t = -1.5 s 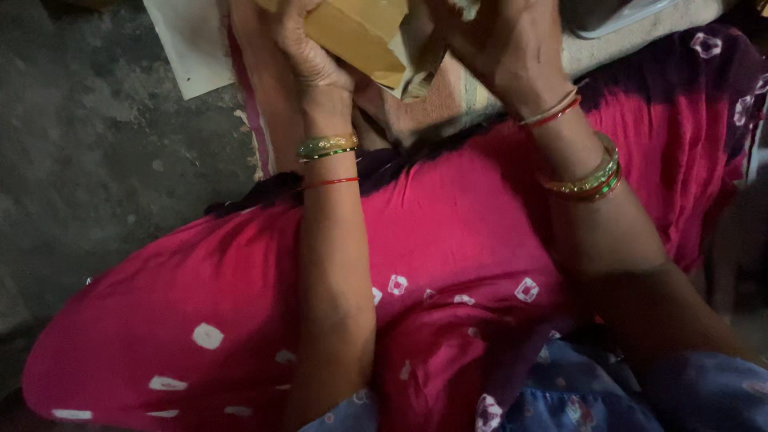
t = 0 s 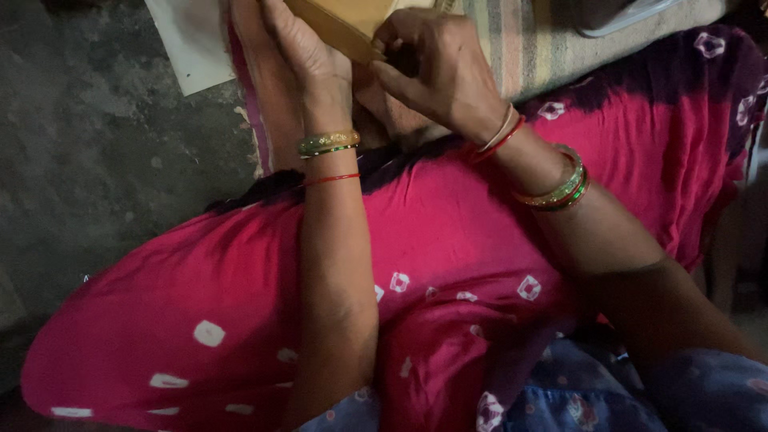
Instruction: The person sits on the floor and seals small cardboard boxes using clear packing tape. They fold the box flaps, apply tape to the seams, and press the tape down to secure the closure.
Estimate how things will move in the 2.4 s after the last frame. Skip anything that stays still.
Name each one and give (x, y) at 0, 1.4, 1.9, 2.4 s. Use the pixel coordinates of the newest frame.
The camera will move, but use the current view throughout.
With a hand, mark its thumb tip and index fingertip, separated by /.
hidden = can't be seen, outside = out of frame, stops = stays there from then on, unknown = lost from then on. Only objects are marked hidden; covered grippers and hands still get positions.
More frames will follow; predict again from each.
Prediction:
small brown cardboard box: (350, 19) (384, 15) (396, 31) (416, 24)
left hand: (276, 13)/outside outside unknown
right hand: (383, 69)/(390, 50) (378, 86)/(375, 77) outside (402, 47)/outside

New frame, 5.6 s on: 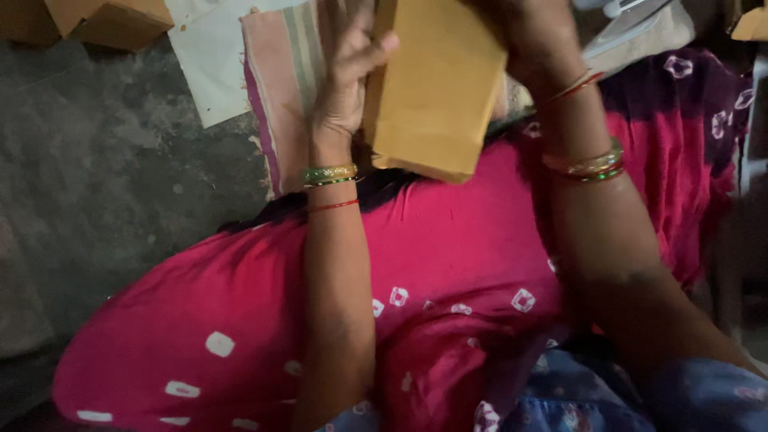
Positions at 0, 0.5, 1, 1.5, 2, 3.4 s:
small brown cardboard box: (434, 86) (429, 68) (417, 62) (410, 58) (414, 63) (425, 65)
left hand: (390, 51)/(387, 4) (387, 2)/outside outside outside outside (356, 2)/outside

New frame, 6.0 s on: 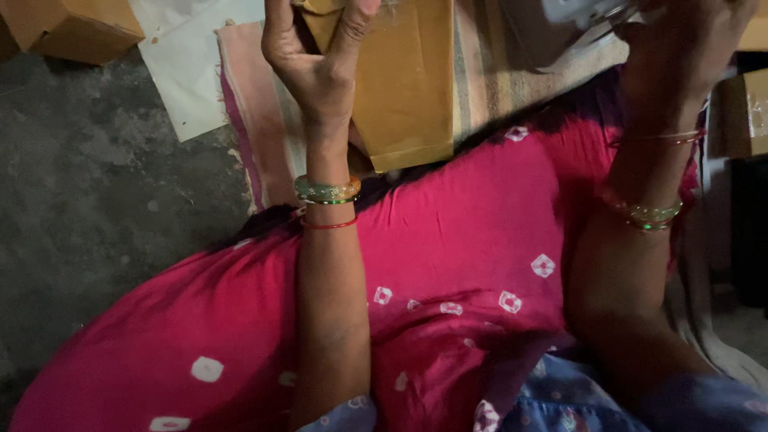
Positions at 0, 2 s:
small brown cardboard box: (398, 78) (423, 84)
right hand: outside/(650, 5) outside/(451, 4)

